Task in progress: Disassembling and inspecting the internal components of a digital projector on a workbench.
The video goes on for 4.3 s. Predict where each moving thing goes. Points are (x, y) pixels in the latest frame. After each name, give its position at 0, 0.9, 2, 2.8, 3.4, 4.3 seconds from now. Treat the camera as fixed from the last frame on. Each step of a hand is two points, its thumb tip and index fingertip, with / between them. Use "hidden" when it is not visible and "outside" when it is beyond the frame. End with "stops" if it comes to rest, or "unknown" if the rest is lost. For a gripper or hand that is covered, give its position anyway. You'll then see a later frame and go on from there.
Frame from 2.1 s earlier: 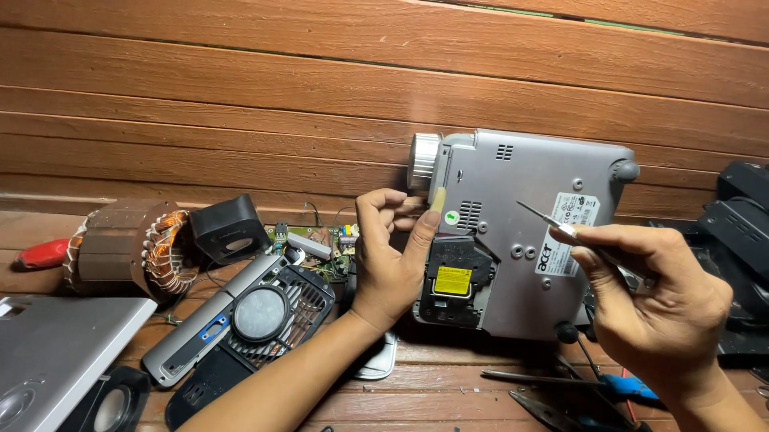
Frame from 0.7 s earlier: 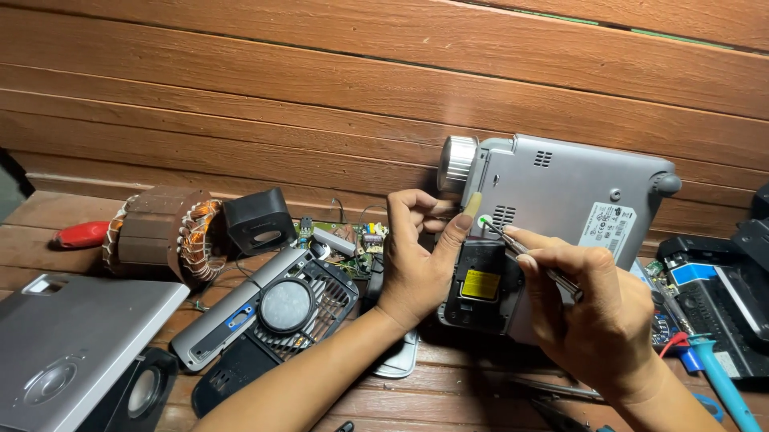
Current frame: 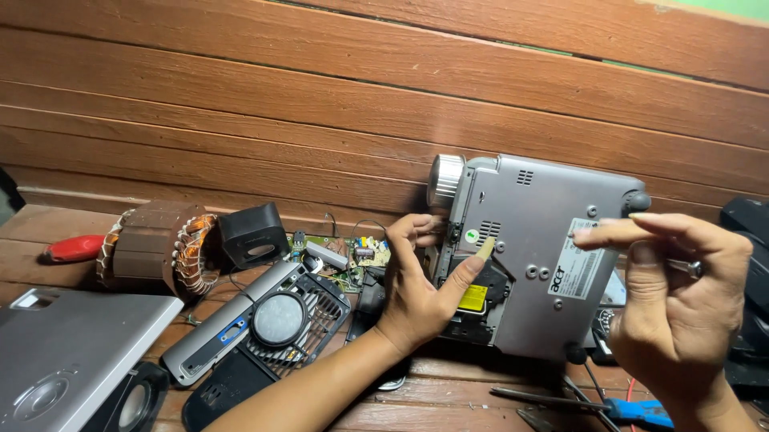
silver Acer projector: (532, 257) (518, 265) (519, 269) (530, 265) (522, 264) (526, 281)
small silver precision screwdriver: (655, 256) (513, 178) (495, 158) (648, 188) (587, 213) (547, 221)
left hand: (474, 263)/(427, 221) (467, 268)/(442, 234) (450, 278)/(444, 222) (470, 271)/(455, 235) (475, 271)/(455, 232) (457, 271)/(453, 242)
right hand: (644, 240)/(659, 231) (475, 219)/(486, 172) (465, 205)/(498, 166) (584, 198)/(603, 169) (540, 203)/(559, 168) (500, 209)/(513, 182)

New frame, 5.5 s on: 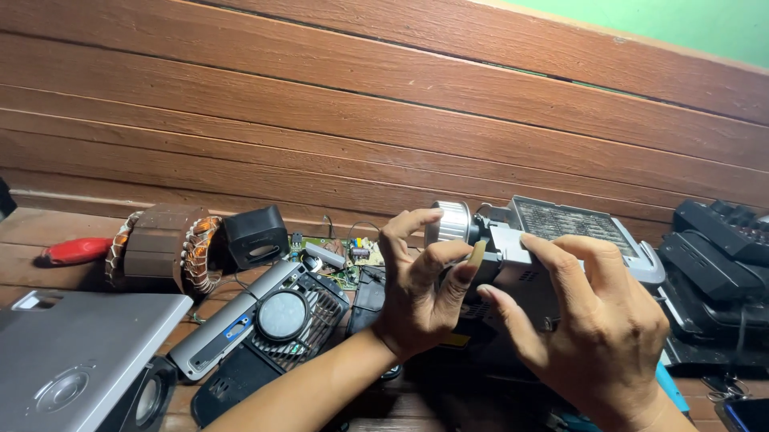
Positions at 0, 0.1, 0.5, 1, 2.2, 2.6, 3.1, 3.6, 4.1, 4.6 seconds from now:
silver Acer projector: (538, 282) (538, 282) (538, 280) (539, 277) (537, 287) (537, 286) (537, 284) (536, 285) (519, 285) (519, 286)
small silver precision screwdriver: (549, 324) (545, 322) (537, 318) (548, 316) (708, 302) (686, 325) (682, 313) (681, 311) (646, 277) hidden
left hand: (465, 268)/(468, 254) (481, 276)/(471, 254) (477, 267)/(471, 254) (483, 267)/(476, 259) (457, 241)/(444, 237) (449, 247)/(433, 237) (449, 245)/(436, 241) (447, 246)/(433, 241) (439, 253)/(424, 244) (436, 251)/(424, 241)
right hand: (484, 284)/(527, 238) (487, 279)/(526, 240) (488, 271)/(517, 239) (498, 268)/(521, 244) (625, 284)/(629, 242) (618, 337)/(637, 264) (604, 333)/(645, 272) (599, 337)/(644, 270) (582, 346)/(611, 240) (562, 353)/(577, 249)

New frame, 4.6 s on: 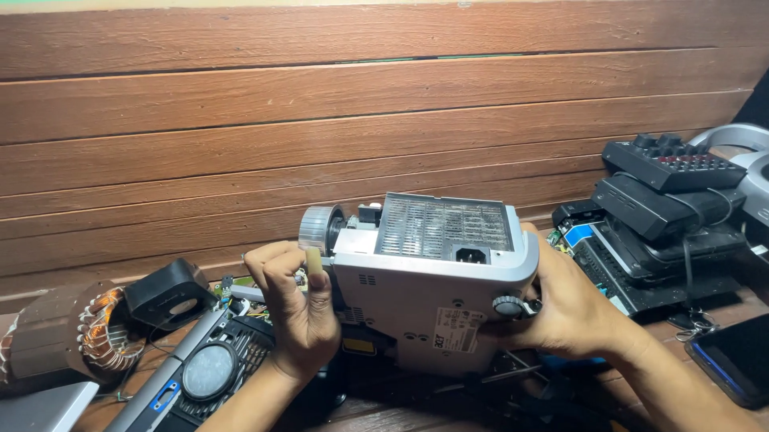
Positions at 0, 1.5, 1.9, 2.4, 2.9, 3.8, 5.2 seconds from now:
silver Acer projector: (421, 286) (429, 253) (434, 245) (433, 243) (428, 244) (426, 245) (427, 258)
small silver precision screwdriver: hidden hidden hidden (546, 241) (497, 306) (557, 248) (525, 242)
left hand: (316, 274)/(310, 264) (370, 270)/(355, 248) (379, 272)/(344, 239) (379, 270)/(348, 241) (380, 271)/(347, 247) (380, 274)/(347, 247) (374, 253)/(317, 217)
right hand: (485, 343)/(483, 228) (497, 235)/(484, 218) (493, 223)/(483, 218) (533, 254)/(530, 221) (498, 309)/(476, 296) (547, 248)/(526, 253) (479, 273)/(500, 238)

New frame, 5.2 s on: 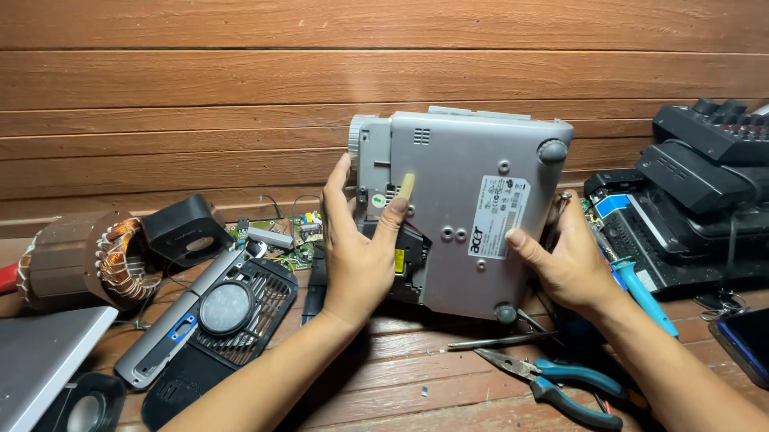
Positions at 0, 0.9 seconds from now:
right hand: (508, 233)/(532, 200) (518, 212)/(527, 202)

